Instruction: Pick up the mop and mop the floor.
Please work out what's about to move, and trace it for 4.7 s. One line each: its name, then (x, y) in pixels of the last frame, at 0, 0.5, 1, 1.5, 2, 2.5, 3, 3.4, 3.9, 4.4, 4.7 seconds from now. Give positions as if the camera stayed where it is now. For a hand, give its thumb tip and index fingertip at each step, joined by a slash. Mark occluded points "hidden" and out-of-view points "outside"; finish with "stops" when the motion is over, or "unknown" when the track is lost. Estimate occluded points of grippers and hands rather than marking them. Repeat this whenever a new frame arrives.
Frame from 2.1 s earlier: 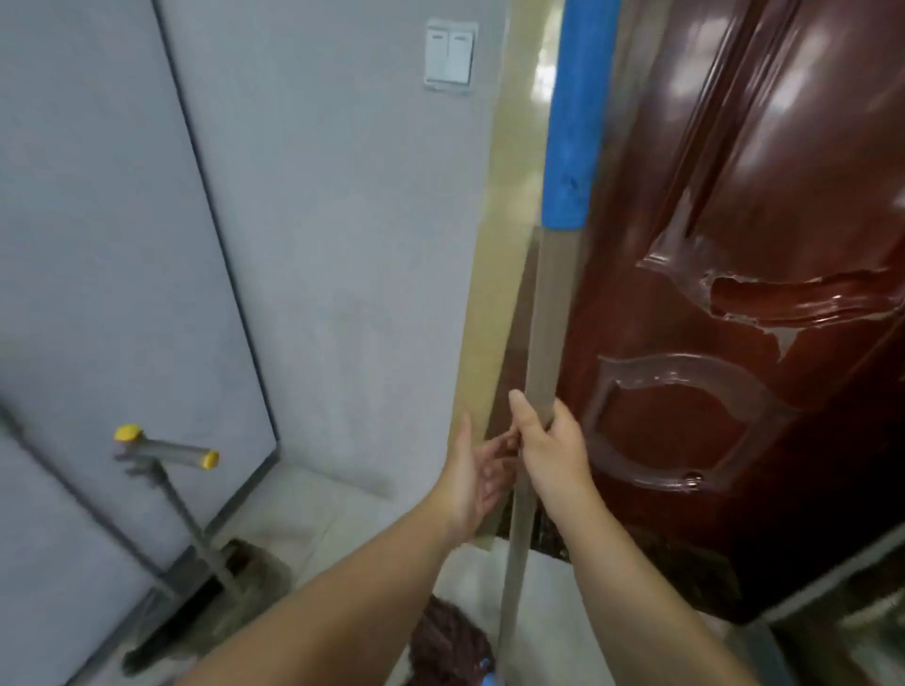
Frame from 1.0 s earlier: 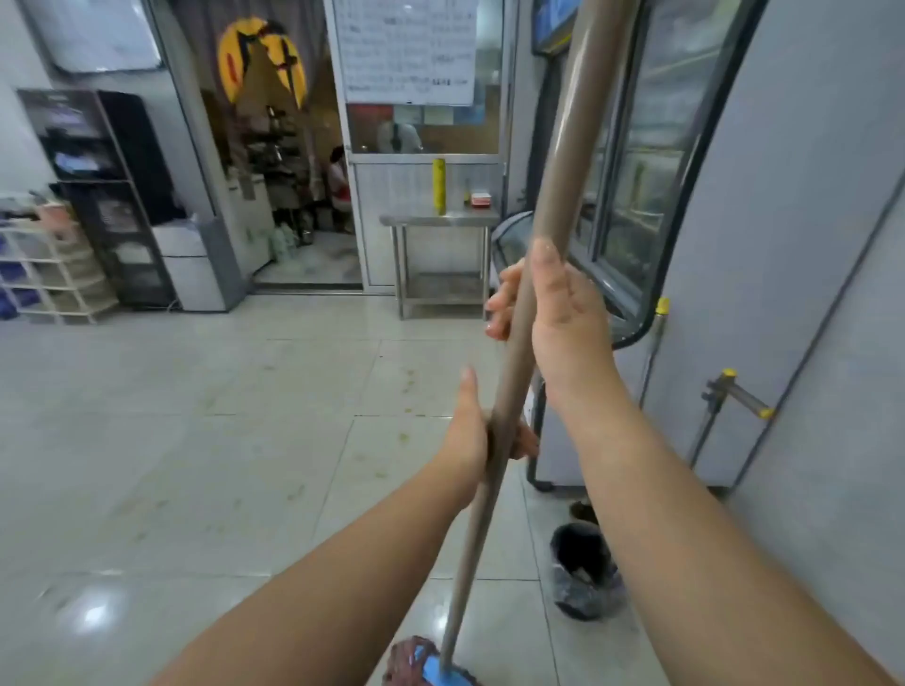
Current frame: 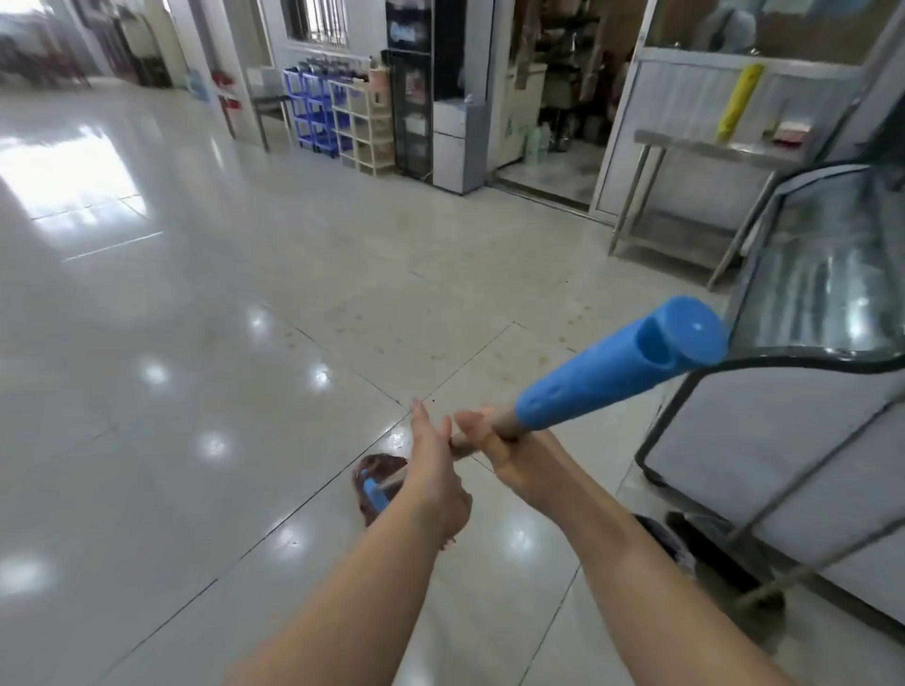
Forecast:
brown string mop with blue grip: (460, 446) outside outside outside outside outside (542, 615) (381, 668) (242, 639) (408, 472) (507, 384)
left hand: (421, 397)/(464, 419) outside outside outside unknown
right hand: (447, 408)/(442, 452) outside outside outside outside outside (509, 606)/(503, 641) (369, 662)/outside (246, 629)/(209, 660) (392, 482)/(377, 488) (493, 400)/(485, 402)

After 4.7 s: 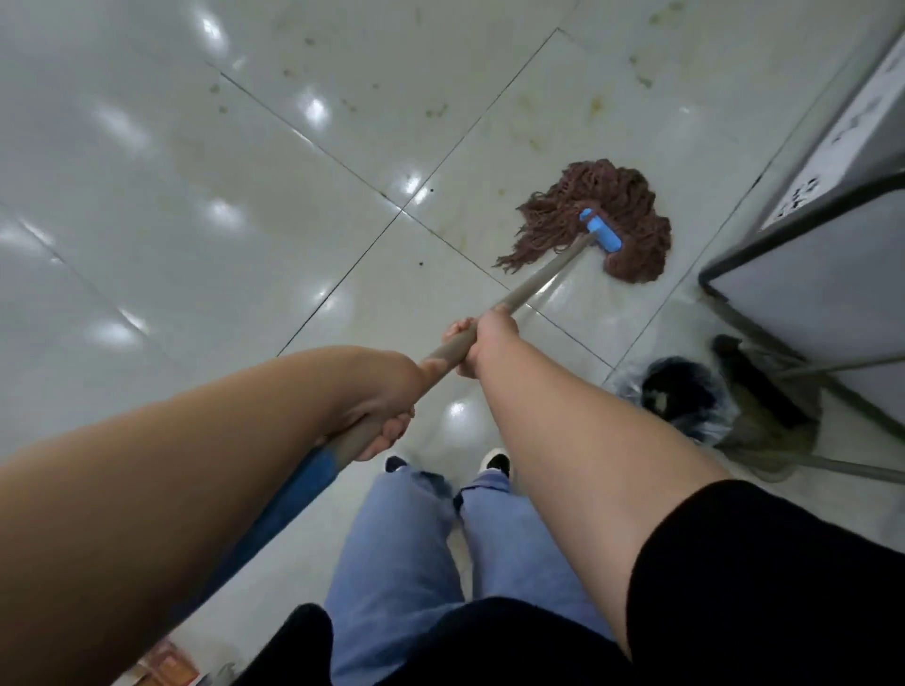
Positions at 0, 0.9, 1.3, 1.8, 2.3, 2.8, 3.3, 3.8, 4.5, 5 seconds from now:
brown string mop with blue grip: (511, 303) outside outside outside (640, 2) outside outside outside outside outside
left hand: (449, 358)/(408, 413) outside outside outside (583, 6)/(578, 47) outside outside outside outside outside
right hand: (490, 298)/(472, 319) (732, 1)/outside outside outside (597, 56)/(587, 56) (646, 19)/(637, 16) outside outside outside outside

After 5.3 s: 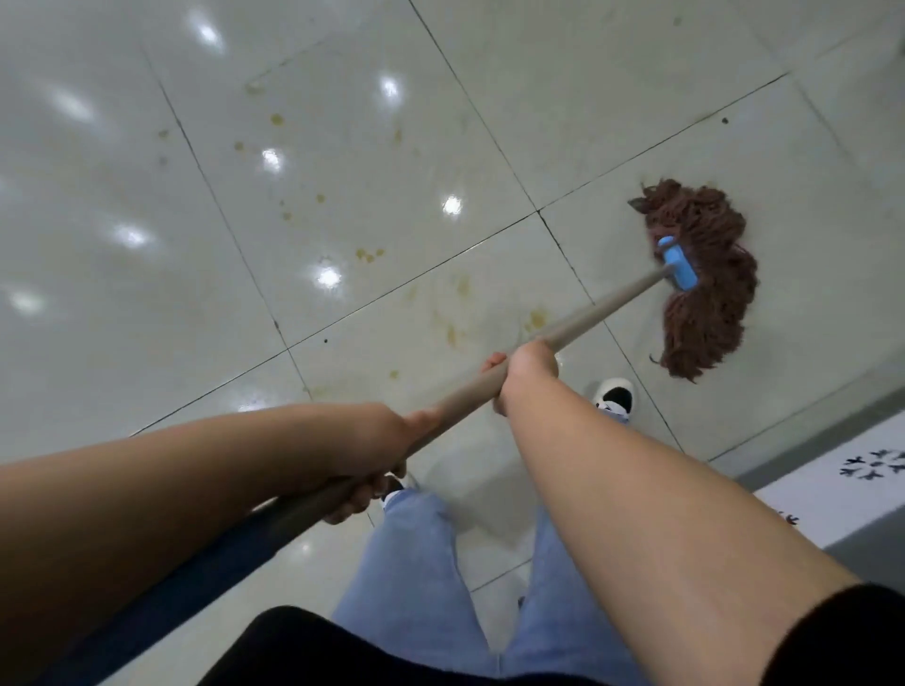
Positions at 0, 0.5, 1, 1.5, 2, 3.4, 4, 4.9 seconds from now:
brown string mop with blue grip: (554, 339) outside (854, 117) (369, 350) (328, 385) (47, 588) (76, 573) (66, 555)
left hand: (438, 417)/(396, 484) outside (788, 154)/(765, 177) (231, 414)/(175, 449) (158, 467)/(97, 523) outside outside outside
right hand: (529, 335)/(509, 348) outside/(896, 137) (809, 142)/(787, 153) (365, 345)/(336, 360) (326, 375)/(289, 400) (104, 541)/(68, 554) (114, 528)/(70, 557) (113, 530)/(116, 522)

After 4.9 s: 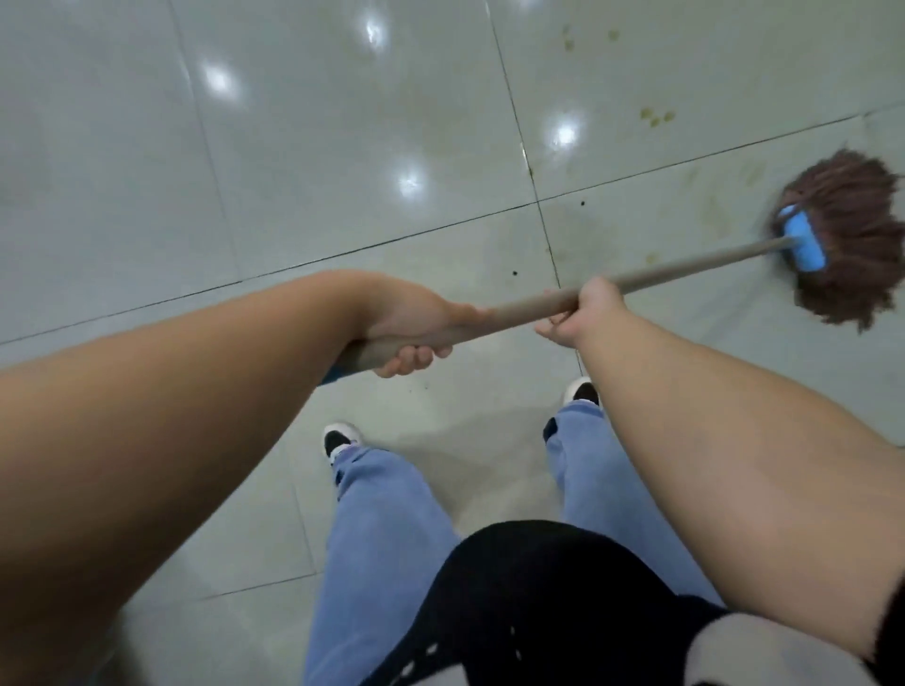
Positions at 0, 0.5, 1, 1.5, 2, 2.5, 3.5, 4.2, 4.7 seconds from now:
brown string mop with blue grip: (622, 284) (50, 457) (294, 350) (506, 310) outside outside (692, 56) outside outside
left hand: (488, 310)/(436, 348) outside (115, 407)/(43, 461) (414, 368)/(364, 417) outside outside (574, 51)/(512, 75) outside outside

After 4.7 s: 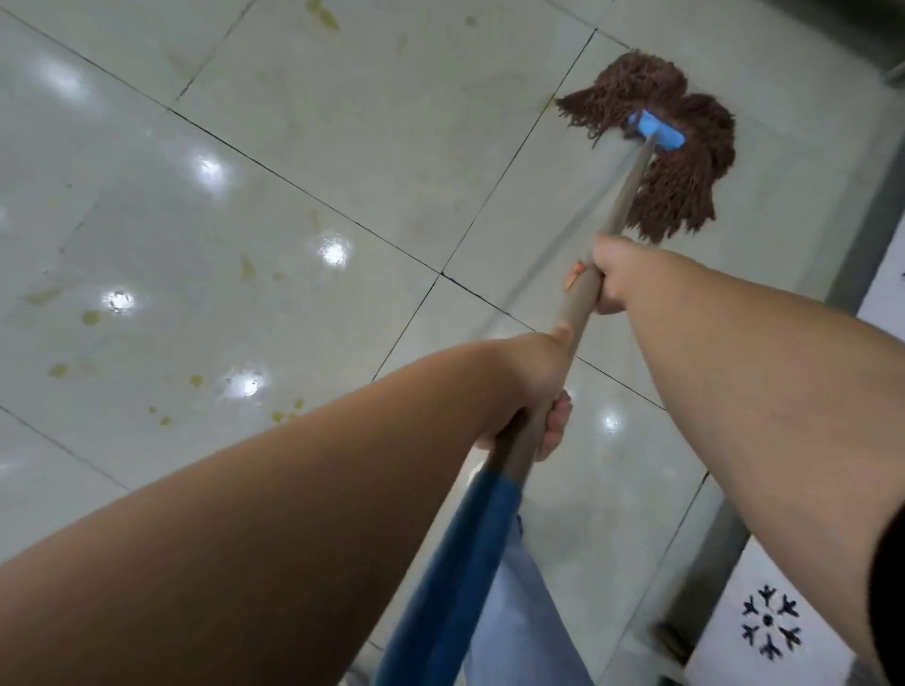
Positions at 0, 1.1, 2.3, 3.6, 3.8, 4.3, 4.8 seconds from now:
brown string mop with blue grip: (611, 232) outside (646, 216) (816, 13) outside (698, 45) (247, 525)
left hand: (573, 327)/(560, 388) outside (616, 316)/(613, 387) (806, 61)/(810, 113) outside (655, 87)/(637, 147) outside
right hand: (586, 250)/(584, 260) outside (589, 232)/(593, 245) (752, 48)/(714, 91) outside/(770, 10) (632, 100)/(623, 112) (248, 487)/(226, 530)

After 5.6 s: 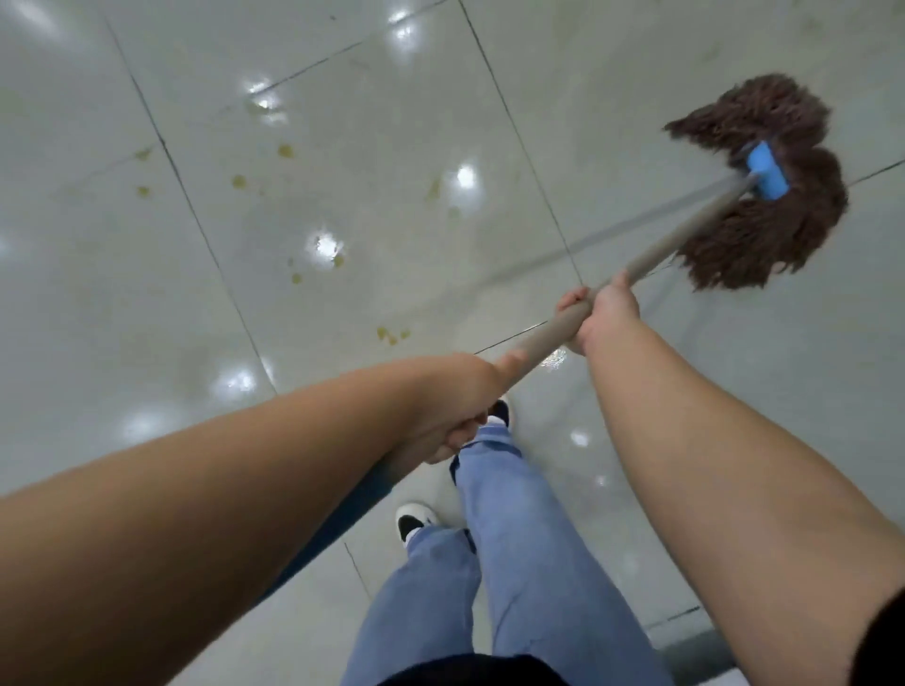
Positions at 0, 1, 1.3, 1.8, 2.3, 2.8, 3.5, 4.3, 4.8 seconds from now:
brown string mop with blue grip: (631, 274) (175, 400) outside (102, 417) (208, 414) outside outside outside outside
left hand: (525, 352)/(482, 411) (12, 458)/outside outside outside (78, 497)/(38, 542) outside outside outside outside
right hand: (614, 261)/(587, 284) (217, 362)/(183, 381) outside (164, 384)/(129, 405) (272, 401)/(257, 394) outside outside outside outside

